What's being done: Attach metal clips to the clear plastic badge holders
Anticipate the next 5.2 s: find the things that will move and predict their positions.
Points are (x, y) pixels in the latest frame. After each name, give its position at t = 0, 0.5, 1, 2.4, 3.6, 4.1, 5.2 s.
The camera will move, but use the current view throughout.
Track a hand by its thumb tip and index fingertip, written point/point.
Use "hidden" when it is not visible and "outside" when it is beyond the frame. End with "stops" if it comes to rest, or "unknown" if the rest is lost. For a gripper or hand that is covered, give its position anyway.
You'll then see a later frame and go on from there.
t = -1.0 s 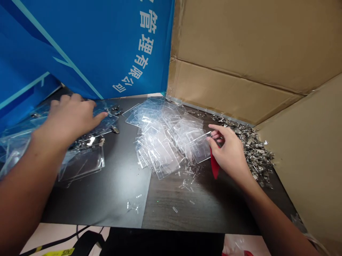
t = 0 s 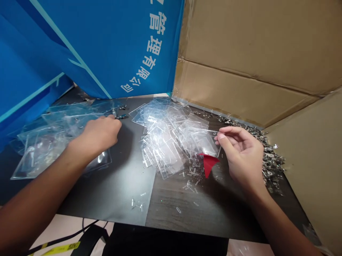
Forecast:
red plastic triangle: (208, 164) (186, 173) stops
clear plastic badge holder: (206, 143) (182, 160) (168, 172) (173, 165) (171, 162) (172, 164) (171, 160)
metal badge clip: hidden hidden (236, 138) (189, 166) (191, 167) (182, 171) (185, 170)
left hand: (115, 133)/(116, 135) (175, 152)/(182, 161) (179, 174)/(181, 154) (178, 162)/(177, 145) (177, 159)/(174, 143) (177, 167)/(180, 146) (184, 175)/(176, 143)
right hand: (219, 134)/(220, 132) (198, 156)/(201, 160) (225, 137)/(226, 128) (183, 159)/(188, 170) (180, 171)/(181, 179) (180, 172)/(179, 179) (182, 172)/(179, 180)

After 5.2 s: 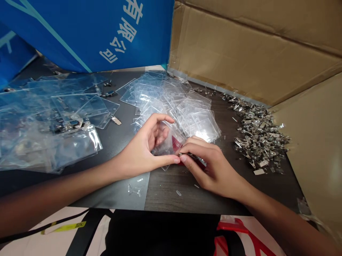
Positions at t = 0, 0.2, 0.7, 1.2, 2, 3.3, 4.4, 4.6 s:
clear plastic badge holder: (168, 144) (169, 145) (96, 82) (51, 91) hidden hidden hidden hidden
clear plastic badge holder: hidden hidden hidden hidden hidden (139, 113) (170, 156) (171, 150)
metal badge clip: hidden hidden hidden hidden (241, 115) (245, 113) (198, 150) (198, 150)
left hand: (183, 160)/(173, 124) (184, 160)/(174, 126) (122, 88)/(109, 59) (79, 86)/(69, 94) (124, 104)/(124, 99) (139, 96)/(134, 95) (170, 139)/(170, 137) (179, 152)/(175, 137)
right hand: (181, 157)/(177, 165) (181, 158)/(178, 167) (223, 115)/(222, 109) (238, 116)/(240, 112) (237, 116)/(238, 113) (244, 111)/(242, 114) (180, 150)/(181, 154) (182, 147)/(180, 149)

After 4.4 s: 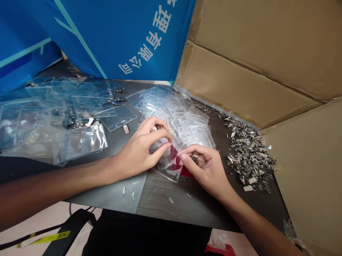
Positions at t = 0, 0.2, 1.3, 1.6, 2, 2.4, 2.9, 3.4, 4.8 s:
clear plastic badge holder: (169, 161) (170, 156) (175, 169) (166, 156) (169, 156) (168, 155) (168, 154) stops
metal badge clip: (194, 159) (194, 158) (189, 164) (197, 164) (195, 158) (193, 156) (185, 157) (180, 156) (181, 162)
left hand: (171, 145)/(171, 144) (178, 159)/(175, 145) (180, 172)/(172, 160) (173, 162)/(166, 147) (175, 155)/(169, 137) (174, 154)/(166, 136) (174, 153)/(166, 136) (174, 151)/(165, 134) (178, 160)/(175, 136)
right hand: (179, 156)/(179, 160) (180, 154)/(178, 156) (183, 168)/(176, 172) (183, 163)/(183, 164) (184, 155)/(182, 150) (185, 154)/(185, 150) (177, 159)/(177, 157) (179, 156)/(179, 167) (172, 173)/(170, 168)

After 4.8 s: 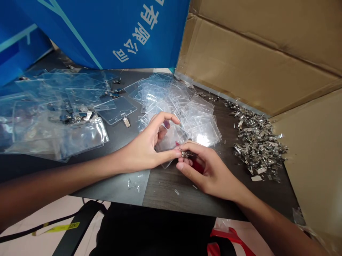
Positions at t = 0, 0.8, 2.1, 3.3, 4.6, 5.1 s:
clear plastic badge holder: (170, 144) (171, 142) (67, 79) hidden hidden hidden
clear plastic badge holder: hidden hidden hidden (179, 139) (171, 140) (174, 141)
metal badge clip: hidden hidden (241, 123) (200, 139) (204, 139) (209, 144)
left hand: (182, 152)/(178, 127) (181, 153)/(178, 130) (104, 88)/(100, 90) (174, 121)/(168, 125) (175, 145)/(182, 127) (178, 146)/(184, 132)
right hand: (176, 166)/(174, 161) (182, 154)/(177, 164) (247, 120)/(244, 114) (196, 135)/(189, 139) (192, 139)/(184, 145) (209, 127)/(203, 143)

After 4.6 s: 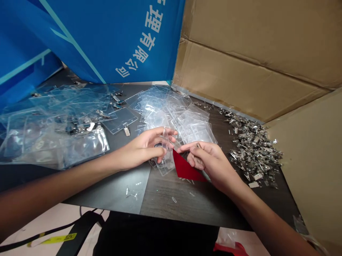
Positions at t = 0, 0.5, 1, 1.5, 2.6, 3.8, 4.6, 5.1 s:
clear plastic badge holder: (167, 148) (170, 149) (167, 154) (168, 155) (168, 156) (168, 151) (168, 150) (79, 92)
metal badge clip: (198, 146) (203, 151) (203, 145) (198, 150) (186, 156) (185, 156) (189, 161) hidden
left hand: (171, 153)/(178, 135) (174, 153)/(180, 140) (176, 153)/(171, 142) (178, 153)/(166, 143) (179, 153)/(165, 145) (178, 154)/(167, 137) (181, 162)/(167, 135) (110, 94)/(62, 67)
right hand: (187, 147)/(180, 153) (202, 135)/(198, 150) (189, 151)/(202, 150) (178, 158)/(183, 156) (176, 159)/(175, 157) (181, 161)/(183, 155) (175, 163)/(175, 158) (232, 133)/(237, 127)

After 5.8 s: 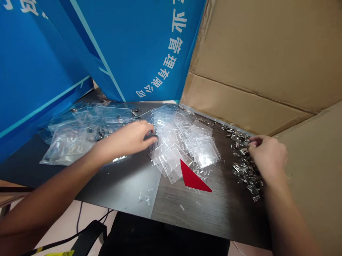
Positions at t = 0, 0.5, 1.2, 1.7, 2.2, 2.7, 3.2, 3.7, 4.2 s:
clear plastic badge holder: (164, 149) (165, 150) (164, 153) (178, 173) (179, 164) (178, 166) (179, 166) stops
metal badge clip: (252, 143) (259, 139) (266, 135) (234, 148) (195, 163) (196, 171) (190, 164) stops
left hand: (155, 139)/(150, 138) (159, 158)/(157, 148) (160, 153)/(159, 150) (182, 152)/(177, 157) (185, 155)/(180, 138) (180, 162)/(183, 136) (182, 166)/(189, 142) (185, 164)/(185, 146) (186, 164)/(185, 146)
right hand: (254, 144)/(250, 142) (259, 137)/(255, 132) (263, 136)/(259, 125) (192, 157)/(186, 164) (186, 163)/(190, 170) (191, 162)/(182, 154) (185, 164)/(184, 178) (186, 169)/(183, 168) (184, 168)/(189, 172)

